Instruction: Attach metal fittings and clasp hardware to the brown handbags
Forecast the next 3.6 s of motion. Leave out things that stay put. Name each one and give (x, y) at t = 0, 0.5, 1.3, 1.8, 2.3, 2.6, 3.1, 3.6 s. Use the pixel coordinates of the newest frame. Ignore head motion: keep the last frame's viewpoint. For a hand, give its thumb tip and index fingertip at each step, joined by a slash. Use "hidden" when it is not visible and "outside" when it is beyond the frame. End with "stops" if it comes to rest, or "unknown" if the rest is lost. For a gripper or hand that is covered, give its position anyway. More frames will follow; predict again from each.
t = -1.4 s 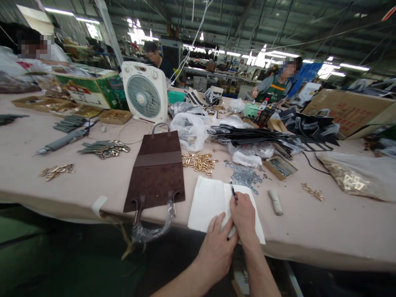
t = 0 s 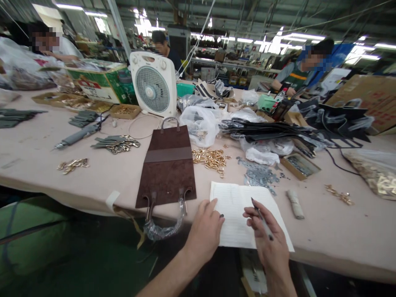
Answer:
black and clear pen: (262, 219) (254, 207) (254, 207) (253, 207) (268, 216) (276, 245) (269, 259) (253, 243)
small pen cap: (222, 216) (236, 230) (235, 231) (235, 231) (237, 226) (232, 213) (237, 224) (236, 224)
left hand: (222, 219)/(221, 220) (235, 234)/(234, 231) (234, 236)/(233, 233) (235, 235)/(233, 232) (237, 230)/(239, 230) (230, 209)/(235, 211) (231, 212)/(236, 217) (230, 210)/(234, 215)
right hand: (258, 215)/(254, 205) (244, 202)/(241, 206) (237, 202)/(239, 206) (237, 203)/(239, 208) (251, 206)/(252, 208) (265, 234)/(263, 232) (253, 243)/(251, 243) (252, 249)/(249, 240)

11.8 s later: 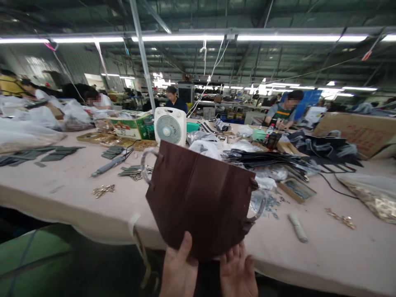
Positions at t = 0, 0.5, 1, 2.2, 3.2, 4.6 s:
brown leather handbag panel with handles: (199, 200) (295, 253) (274, 258) (227, 217) (235, 227) (250, 256)
small gold metal clasp: hidden hidden hidden (196, 180) (206, 184) (221, 213)
left hand: (184, 233)/(176, 213) outside/(200, 283) (209, 266)/(218, 235) (218, 235)/(207, 206) (220, 226)/(213, 203) (219, 209)/(219, 207)

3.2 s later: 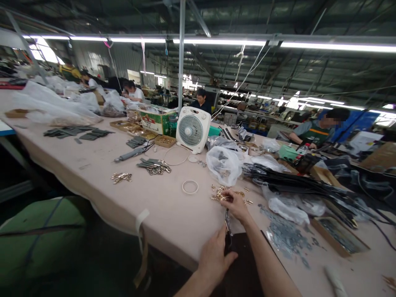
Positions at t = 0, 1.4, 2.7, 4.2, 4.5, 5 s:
brown leather handbag panel with handles: (254, 266) outside outside outside outside outside
small gold metal clasp: (223, 198) (239, 242) (243, 245) (241, 245) (261, 243) (261, 244)
left hand: (235, 258)/(229, 224) (239, 237)/(237, 233) (246, 251)/(245, 246) (240, 240)/(243, 238) (228, 236)/(225, 224) (242, 250)/(232, 231)
right hand: (222, 202)/(221, 195) (243, 254)/(244, 239) (248, 250)/(245, 248) (245, 252)/(241, 244) (262, 245)/(261, 235) (264, 246)/(259, 239)

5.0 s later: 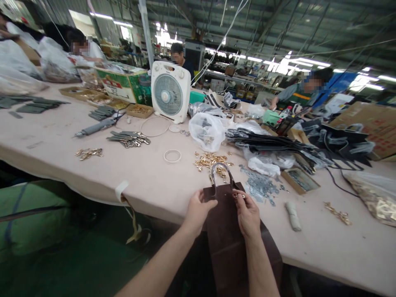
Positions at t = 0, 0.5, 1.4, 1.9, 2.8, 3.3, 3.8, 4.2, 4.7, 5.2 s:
brown leather handbag panel with handles: (238, 243) (238, 237) (238, 235) (238, 235) (238, 236) (237, 236) (237, 236) (237, 236) stops
left hand: (219, 202)/(211, 189) (218, 197)/(225, 196) (218, 196)/(227, 196) (217, 196)/(226, 195) (217, 196)/(226, 195) (217, 196)/(223, 193) stops

